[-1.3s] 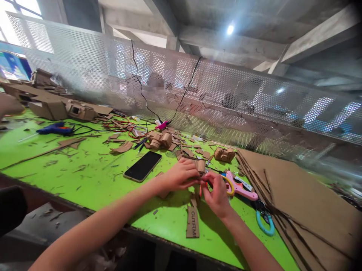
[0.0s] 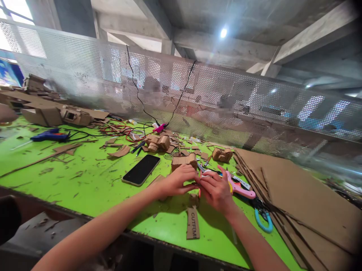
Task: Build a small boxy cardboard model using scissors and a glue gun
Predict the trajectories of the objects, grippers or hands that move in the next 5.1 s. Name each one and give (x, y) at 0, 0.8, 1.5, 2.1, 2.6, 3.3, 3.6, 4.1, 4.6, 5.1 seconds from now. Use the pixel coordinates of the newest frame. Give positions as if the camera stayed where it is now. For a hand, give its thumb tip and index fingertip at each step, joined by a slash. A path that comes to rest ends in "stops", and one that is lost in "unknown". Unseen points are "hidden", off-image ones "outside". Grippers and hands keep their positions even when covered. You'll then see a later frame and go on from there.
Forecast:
small round cardboard piece: hidden (197, 186) (201, 178) (200, 178) (200, 177) (199, 175) (200, 176) (200, 180) stops
left hand: (199, 187)/(199, 185) (198, 188)/(196, 188) (198, 180)/(201, 178) (198, 183)/(203, 176) (197, 180)/(200, 178) (198, 179)/(200, 172) (198, 179)/(202, 173) (198, 181)/(199, 176) (198, 181)/(199, 178) (196, 179)/(197, 181)
right hand: (201, 185)/(195, 183) (199, 187)/(195, 186) (202, 181)/(203, 183) (201, 182)/(200, 181) (202, 181)/(198, 179) stops

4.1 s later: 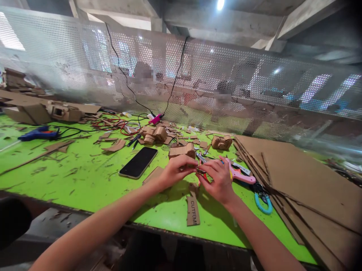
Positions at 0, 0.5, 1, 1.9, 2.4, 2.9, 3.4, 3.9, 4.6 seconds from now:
left hand: (197, 170)/(198, 165) (196, 170)/(198, 167) (194, 168)/(196, 170) (191, 169)/(194, 172) (195, 170)/(197, 166) (194, 167)/(195, 169) (196, 169)/(194, 168) (196, 164)/(193, 159) (197, 163)/(190, 159)
right hand: (198, 171)/(198, 169) (198, 172)/(196, 170) (196, 172)/(196, 170) (195, 173)/(195, 172) (198, 172)/(198, 171) (198, 171)/(196, 169) (198, 174)/(194, 175) (199, 170)/(198, 172) (198, 170)/(197, 172)

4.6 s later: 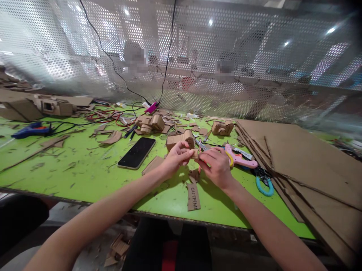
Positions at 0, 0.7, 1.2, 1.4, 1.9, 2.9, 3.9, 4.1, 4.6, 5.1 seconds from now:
small boxy cardboard model: (180, 140) (183, 145) (190, 144) (191, 145) (192, 152) (194, 154) (195, 154) (195, 154) (192, 151) (189, 149)
small round cardboard piece: (196, 154) (198, 151) (200, 150) (199, 153) (198, 156) (190, 155) (191, 157) (191, 157) (188, 151) hidden
left hand: (195, 151)/(188, 147) (179, 150)/(181, 137) (186, 154)/(187, 139) (185, 156)/(186, 141) (189, 164)/(190, 148) (194, 165)/(193, 149) (193, 165)/(196, 152) (193, 164)/(196, 151) (189, 162)/(190, 144) (189, 161)/(186, 138)
right hand: (196, 158)/(196, 160) (198, 157)/(202, 156) (203, 157)/(197, 150) (199, 160)/(196, 154) (196, 162)/(198, 151) (199, 159)/(195, 150) (197, 161)/(193, 156) (197, 161)/(194, 154) (197, 159)/(194, 149) (192, 159)/(189, 146)

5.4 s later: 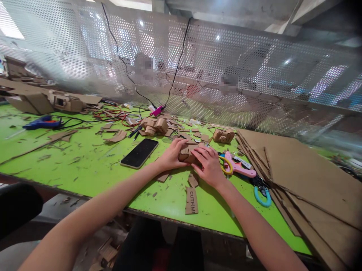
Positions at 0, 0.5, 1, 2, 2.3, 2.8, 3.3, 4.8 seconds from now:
small boxy cardboard model: (190, 154) (191, 154) (188, 150) (190, 151) (191, 151) (181, 145) (179, 140) (179, 140)
pink glue gun: (237, 167) (237, 167) (237, 167) (237, 167) (237, 167) (231, 161) (242, 153) (209, 163)
left hand: (189, 164)/(190, 141) (191, 161)/(188, 151) (184, 151)/(181, 142) (186, 154)/(185, 148) (187, 156)/(185, 149) (180, 145)/(178, 138) (176, 136)/(178, 129) (190, 148)/(189, 142)
right hand: (193, 163)/(191, 151) (194, 163)/(192, 152) (193, 168)/(186, 161) (191, 170)/(185, 158) (191, 169)/(187, 164) (231, 164)/(229, 156) (242, 158)/(243, 153) (205, 164)/(207, 163)

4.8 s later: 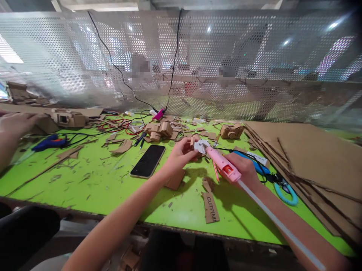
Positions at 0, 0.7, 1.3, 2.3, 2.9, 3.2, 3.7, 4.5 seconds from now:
pink glue gun: (225, 166) (225, 163) (230, 163) (233, 163) (230, 164) (229, 164) (235, 155) (236, 159)
left hand: (200, 151)/(199, 144) (196, 148)/(195, 141) (197, 152)/(194, 145) (198, 157)/(199, 150) (197, 158)/(198, 150) (198, 158)/(198, 150) (199, 151)/(191, 144) (202, 153)/(194, 145)
right hand: (220, 166)/(221, 165) (226, 165)/(230, 163) (220, 165)/(230, 171) (228, 163)/(233, 174) unknown

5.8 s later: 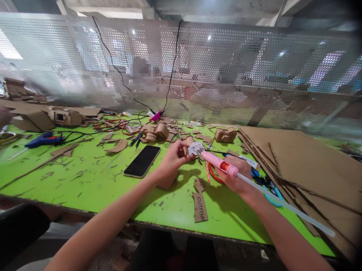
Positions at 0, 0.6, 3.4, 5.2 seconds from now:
pink glue gun: (221, 165) (219, 166) (233, 150) (232, 159)
right hand: (217, 164)/(224, 173) (216, 167)/(224, 176) (228, 154)/(230, 156) (231, 167)/(235, 165)

